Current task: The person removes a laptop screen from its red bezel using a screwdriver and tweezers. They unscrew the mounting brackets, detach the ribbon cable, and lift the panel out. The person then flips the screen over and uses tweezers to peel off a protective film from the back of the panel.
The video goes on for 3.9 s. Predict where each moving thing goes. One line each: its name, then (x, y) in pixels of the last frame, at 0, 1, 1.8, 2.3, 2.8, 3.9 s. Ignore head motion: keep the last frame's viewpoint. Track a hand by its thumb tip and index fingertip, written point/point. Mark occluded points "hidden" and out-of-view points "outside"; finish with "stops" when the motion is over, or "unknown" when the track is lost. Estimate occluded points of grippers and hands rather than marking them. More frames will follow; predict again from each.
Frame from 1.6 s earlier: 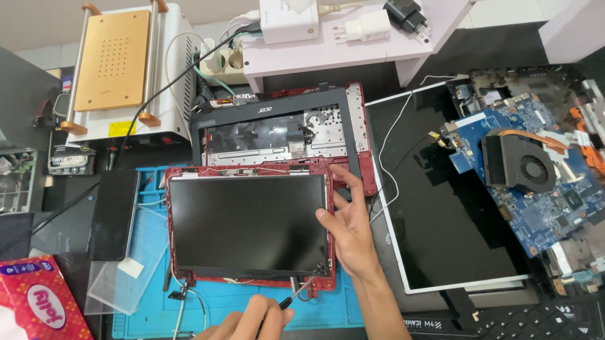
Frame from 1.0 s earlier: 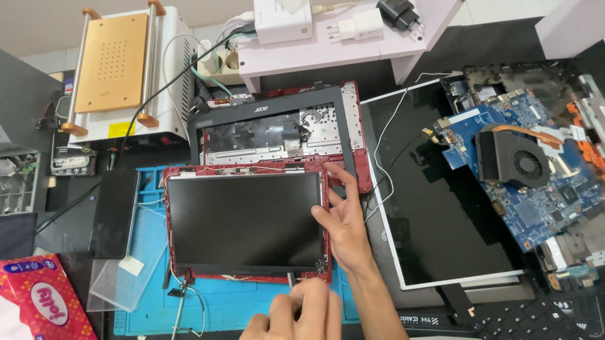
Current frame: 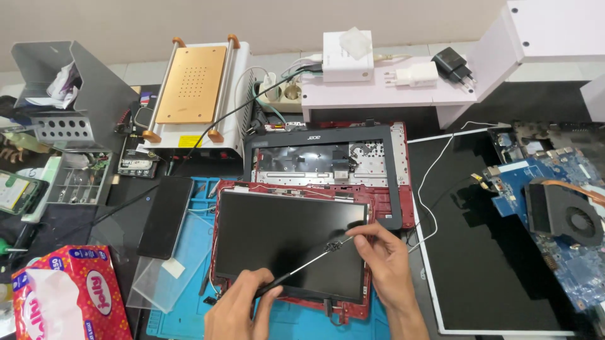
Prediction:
black-handled screwdriver: (295, 271) (181, 272) (169, 271) (168, 265) (179, 264) (187, 266)
laptop LCD panel: (291, 246) (278, 252) (280, 248) (289, 258) (298, 279) (312, 265)
red laptop lid: (292, 248) (277, 255) (278, 249) (287, 259) (296, 280) (311, 265)
left hand: (274, 287)/(267, 277) (178, 279)/(174, 276) (161, 291)/(158, 289) (162, 290)/(155, 287) (177, 281)/(166, 283) (240, 254)/(230, 240)
right hand: (357, 240)/(350, 236) (340, 246)/(349, 222) (337, 245)/(350, 223) (358, 245)/(369, 222) (374, 256)/(381, 231) (379, 244)/(392, 218)

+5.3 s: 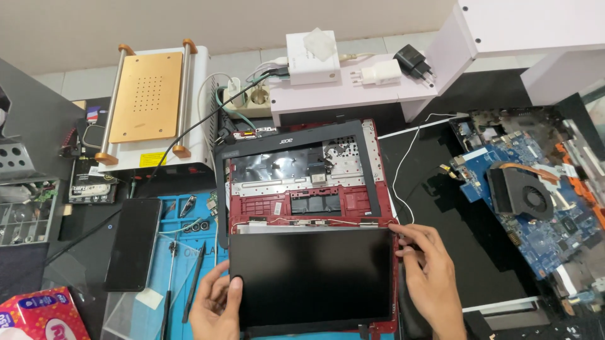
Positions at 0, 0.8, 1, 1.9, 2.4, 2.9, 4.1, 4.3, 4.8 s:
laptop LCD panel: (311, 280) (312, 272) (319, 274) (318, 275) outside outside (310, 298) (311, 280) (309, 277)
left hand: (240, 281)/(229, 268) (234, 269)/(236, 260) (235, 268)/(238, 260) (236, 287)/(235, 271) (223, 320)/(223, 311) outside/(220, 331) (223, 298)/(224, 291) (232, 272)/(224, 264) (239, 271)/(226, 258)
right hand: (406, 249)/(392, 225) (397, 273)/(391, 260) (390, 282)/(383, 265) (393, 296)/(389, 276) outside unknown

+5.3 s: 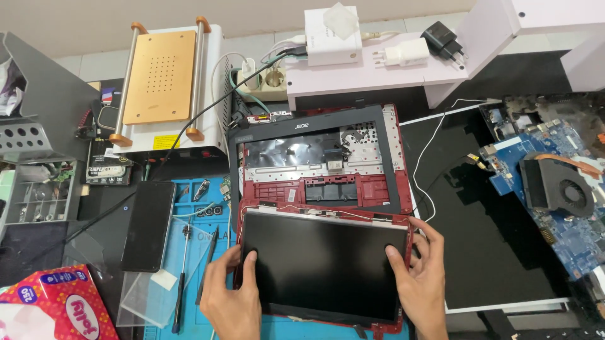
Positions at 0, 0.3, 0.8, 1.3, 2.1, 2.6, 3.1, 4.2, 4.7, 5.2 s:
laptop LCD panel: (323, 267) (323, 263) (321, 265) (322, 264) (322, 266) (318, 283) (321, 283) (283, 251) (322, 275) (320, 256)
red laptop lid: (324, 267) (324, 263) (321, 266) (323, 267) (322, 268) (319, 283) (323, 283) (289, 249) (325, 276) (321, 257)
small black part with wire: hidden hidden hidden hidden outside (291, 158) (308, 148) stops
left hand: (252, 256)/(236, 248) (232, 267)/(224, 256) (249, 281)/(230, 268) (233, 287)/(229, 267) outside/(215, 335) (290, 164)/(287, 161) (314, 151)/(308, 141) (221, 230)/(225, 221) (329, 208)/(325, 207) (332, 212)/(329, 194)
right hand: (389, 249)/(413, 219) (392, 244)/(415, 217) (392, 245)/(414, 216) (398, 243)/(415, 217) (397, 237)/(410, 211) (402, 247)/(411, 220) (409, 252)/(412, 230) (356, 319)/(360, 285) unknown

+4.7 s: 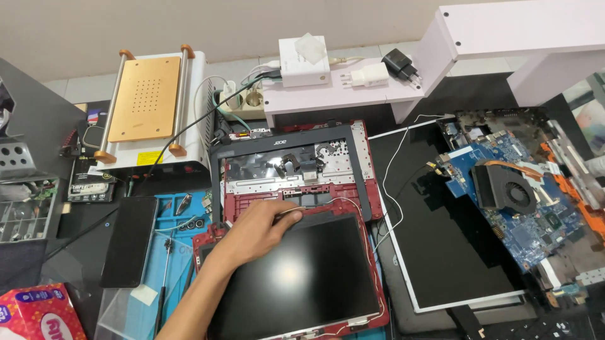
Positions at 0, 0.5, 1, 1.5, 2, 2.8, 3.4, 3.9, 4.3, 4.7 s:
laptop LCD panel: (293, 279) (295, 264) (293, 262) (286, 270) (284, 266) (288, 264) (298, 273) (285, 262) (262, 215) (266, 182)
red laptop lid: (293, 277) (294, 264) (294, 263) (283, 271) (283, 265) stops
left hand: (299, 216)/(296, 216) (301, 219)/(299, 204) (269, 261)/(256, 232) (236, 277)/(207, 258) (242, 300)/(211, 280) (220, 297)/(201, 280) (210, 334)/(213, 294) (197, 308)/(192, 281) (172, 240)/(169, 233) (190, 226)/(171, 209)

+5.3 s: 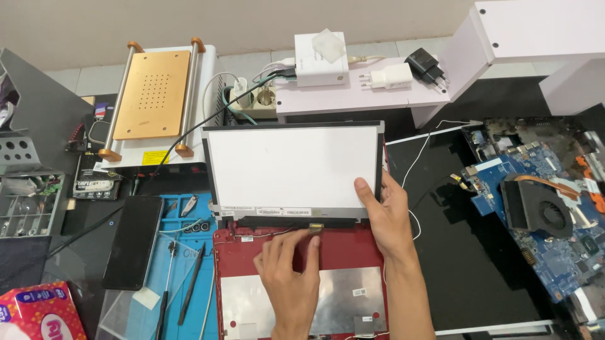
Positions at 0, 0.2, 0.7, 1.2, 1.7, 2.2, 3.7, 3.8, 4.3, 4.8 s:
laptop LCD panel: (295, 174) (296, 169) (293, 162) (295, 160) (294, 161) (294, 164) (294, 166) (294, 166) (292, 167) (295, 159)
left hand: (316, 241)/(307, 233) (317, 238)/(308, 227) (311, 226)/(302, 220) (313, 221)/(309, 221) (313, 220)/(309, 224) (310, 224)/(309, 229) (309, 224)/(308, 229) (308, 224)/(307, 229) (307, 224)/(307, 228) (302, 226)/(301, 225)

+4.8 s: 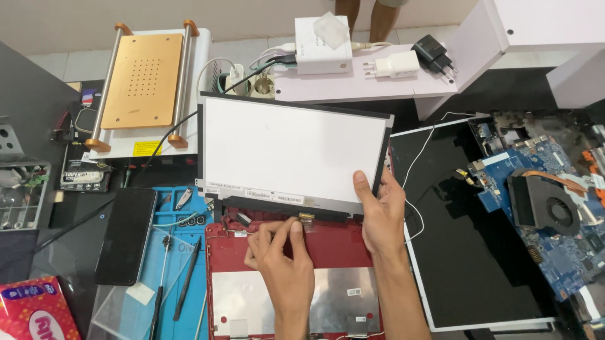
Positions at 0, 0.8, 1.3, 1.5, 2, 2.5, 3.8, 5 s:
laptop LCD panel: (293, 156) (287, 157) (287, 158) (285, 159) (278, 169) (275, 172) (282, 160) (289, 161)
right hand: (357, 174)/(353, 161) (352, 176)/(349, 163) (351, 179)/(350, 164) (349, 178)/(346, 165) (344, 186)/(343, 168) (345, 191)/(345, 172) (344, 183)/(345, 164) (347, 179)/(346, 163)

